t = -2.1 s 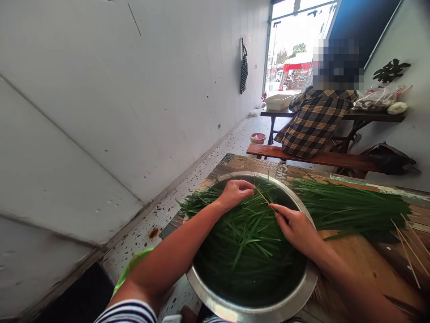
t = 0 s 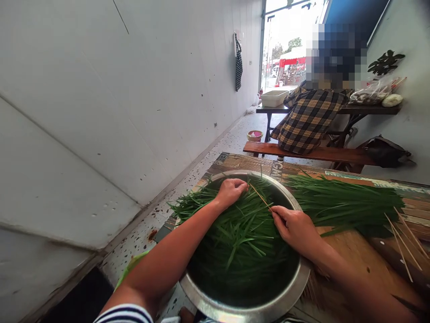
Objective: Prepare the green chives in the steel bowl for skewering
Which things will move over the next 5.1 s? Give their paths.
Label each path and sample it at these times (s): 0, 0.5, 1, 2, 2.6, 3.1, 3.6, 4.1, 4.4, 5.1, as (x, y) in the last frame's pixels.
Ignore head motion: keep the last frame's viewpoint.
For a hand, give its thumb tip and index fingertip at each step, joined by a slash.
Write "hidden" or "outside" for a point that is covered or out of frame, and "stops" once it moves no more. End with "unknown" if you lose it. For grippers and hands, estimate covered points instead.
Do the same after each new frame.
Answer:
left hand: (247, 185)/(249, 188) (248, 186)/(250, 188) (256, 195)/(258, 198) (247, 186)/(248, 185) (249, 187)/(249, 186) (254, 193)/(255, 191) (256, 201)/(254, 200) (254, 200)/(257, 199) (251, 186)/(252, 187) (249, 181)/(249, 183)

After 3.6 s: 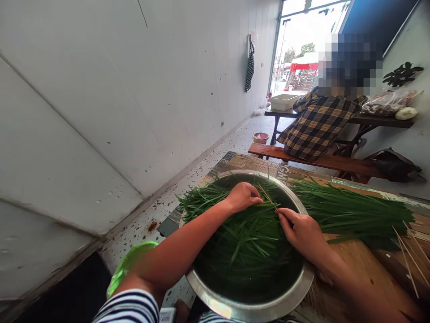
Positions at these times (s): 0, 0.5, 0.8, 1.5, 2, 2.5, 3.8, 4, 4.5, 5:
bamboo skewer: (273, 205) (272, 205) (273, 202) (272, 202) (272, 202) (273, 203) (274, 204) (274, 202) (289, 209) (283, 212)
bunch of green chives: (257, 210) (255, 211) (257, 208) (256, 208) (257, 209) (257, 209) (256, 213) (257, 211) (259, 215) (266, 242)
left hand: (263, 202)/(261, 201) (261, 200)/(264, 201) (259, 187)/(260, 188) (258, 181)/(257, 183) (260, 182)/(258, 184) (261, 185)/(260, 185) (269, 199)/(269, 200) (260, 193)/(259, 194) (271, 205)/(278, 204) (235, 221)/(236, 216)
right hand: (281, 216)/(275, 213) (280, 217)/(274, 213) (281, 216)/(275, 212) (281, 216)/(276, 212) (280, 216)/(275, 212) (282, 216)/(275, 212) (282, 214)/(276, 210) (282, 215)/(276, 210) (299, 225)/(290, 214) (296, 223)/(292, 225)

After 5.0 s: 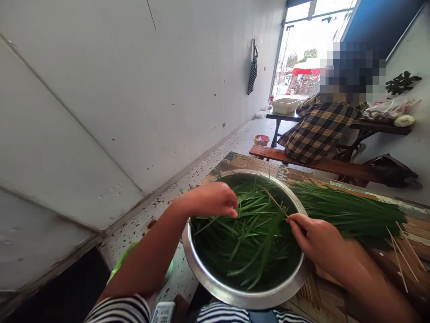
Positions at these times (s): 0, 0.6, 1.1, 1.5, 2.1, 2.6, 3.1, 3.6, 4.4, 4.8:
bamboo skewer: (282, 210) (276, 202) (275, 202) (275, 202) (275, 203) (275, 203) (275, 202) (276, 203) stops
bunch of green chives: (265, 238) (266, 231) (265, 229) (265, 229) (265, 229) (265, 229) (264, 229) (265, 229) (265, 227) (261, 225)
left hand: (237, 216)/(238, 212) (259, 197)/(259, 198) (256, 187)/(258, 185) (257, 185)/(256, 186) (260, 186)/(256, 185) (259, 186)/(256, 184) (259, 186)/(258, 182) (259, 187)/(258, 183) (270, 205)/(274, 201) (259, 198)/(257, 196)
right hand: (295, 220)/(291, 222) (283, 213)/(277, 211) stops

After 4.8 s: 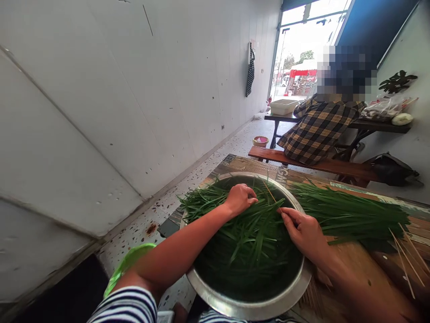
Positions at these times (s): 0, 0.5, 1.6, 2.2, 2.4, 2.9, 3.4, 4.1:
left hand: (257, 201)/(256, 199) (255, 203)/(250, 201) (254, 189)/(255, 188) (265, 201)/(268, 201) (260, 195)/(261, 195) (253, 192)/(251, 192) (256, 187)/(254, 187) (254, 190)/(256, 187)

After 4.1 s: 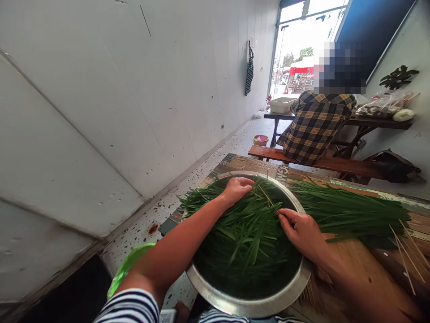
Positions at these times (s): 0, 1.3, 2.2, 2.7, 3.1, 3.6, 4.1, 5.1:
bamboo skewer: (274, 205) (273, 205) (275, 201) (280, 198) (284, 201) (291, 208) (272, 205) (273, 203)
bunch of green chives: (257, 231) (257, 230) (256, 225) (251, 214) (254, 221) (258, 232) (252, 233) (253, 233)
left hand: (254, 188)/(255, 185) (255, 188)/(258, 187) (270, 197)/(272, 202) (256, 200)/(253, 203) (245, 189)/(244, 188) (262, 211)/(263, 211) (256, 182)/(257, 185) (255, 185)/(257, 183)
right hand: (280, 216)/(274, 214) (280, 216)/(273, 214) (281, 212)/(274, 206) (287, 210)/(281, 204) unknown

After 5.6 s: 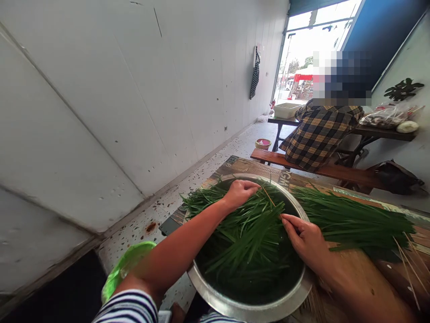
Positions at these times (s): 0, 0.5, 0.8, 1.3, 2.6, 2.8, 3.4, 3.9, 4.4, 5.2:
left hand: (259, 190)/(262, 189) (249, 189)/(250, 190) (251, 194)/(248, 195) (248, 189)/(251, 189) (259, 190)/(260, 189) (264, 195)/(266, 195) (249, 194)/(248, 193) (255, 188)/(257, 188) (260, 187)/(261, 194) (259, 189)/(262, 190)

